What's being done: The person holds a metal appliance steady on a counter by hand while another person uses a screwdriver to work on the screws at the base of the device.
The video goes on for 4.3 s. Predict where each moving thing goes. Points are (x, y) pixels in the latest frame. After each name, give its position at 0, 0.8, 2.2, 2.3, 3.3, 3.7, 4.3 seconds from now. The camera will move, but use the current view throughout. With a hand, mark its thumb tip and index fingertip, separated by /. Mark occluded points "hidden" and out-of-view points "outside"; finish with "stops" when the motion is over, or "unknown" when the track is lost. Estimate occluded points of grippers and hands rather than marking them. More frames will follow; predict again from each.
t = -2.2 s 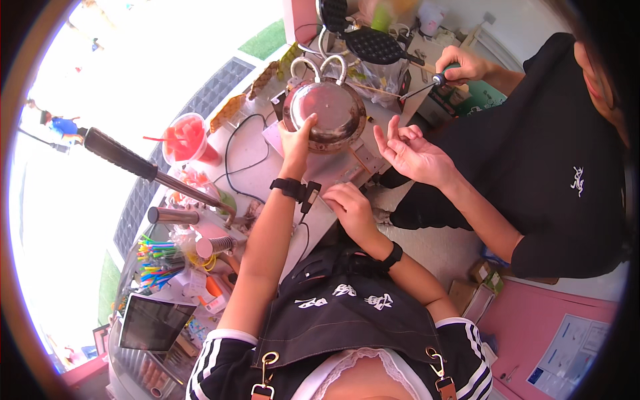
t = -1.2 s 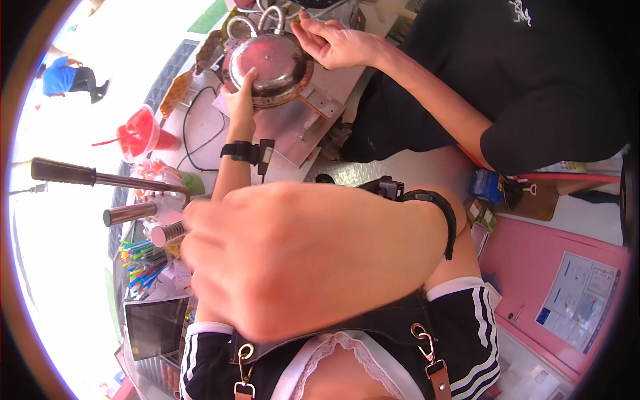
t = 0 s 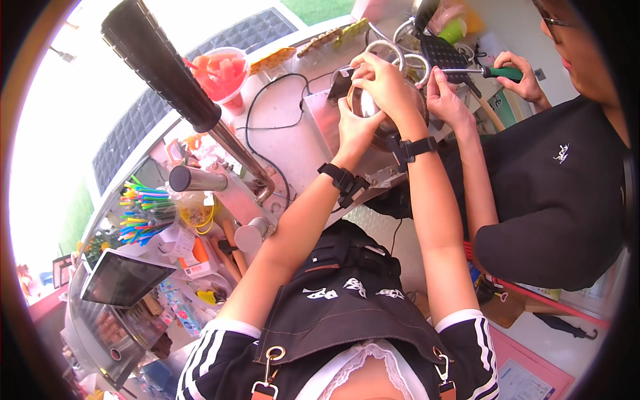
right hand: (356, 78)/(354, 62) (359, 84)/(347, 58) (408, 145)/(413, 133) (411, 144)/(415, 133) (388, 182)/(382, 171) (365, 372)/(380, 359) (393, 353)/(413, 348)

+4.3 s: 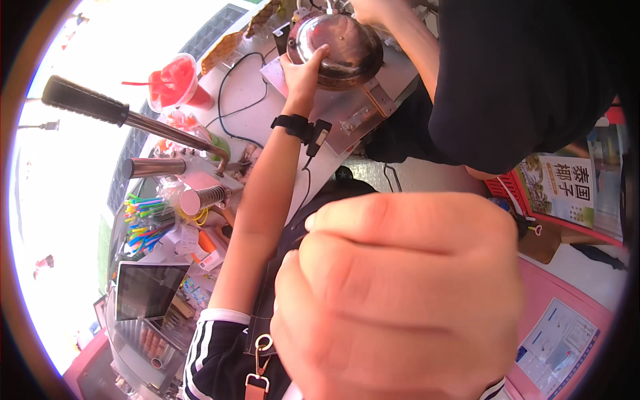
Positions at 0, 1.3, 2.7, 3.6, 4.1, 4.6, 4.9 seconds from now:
right hand: (320, 308)/(322, 298) (351, 103)/(345, 77) (372, 113)/(369, 92) (361, 118)/(356, 89) stops

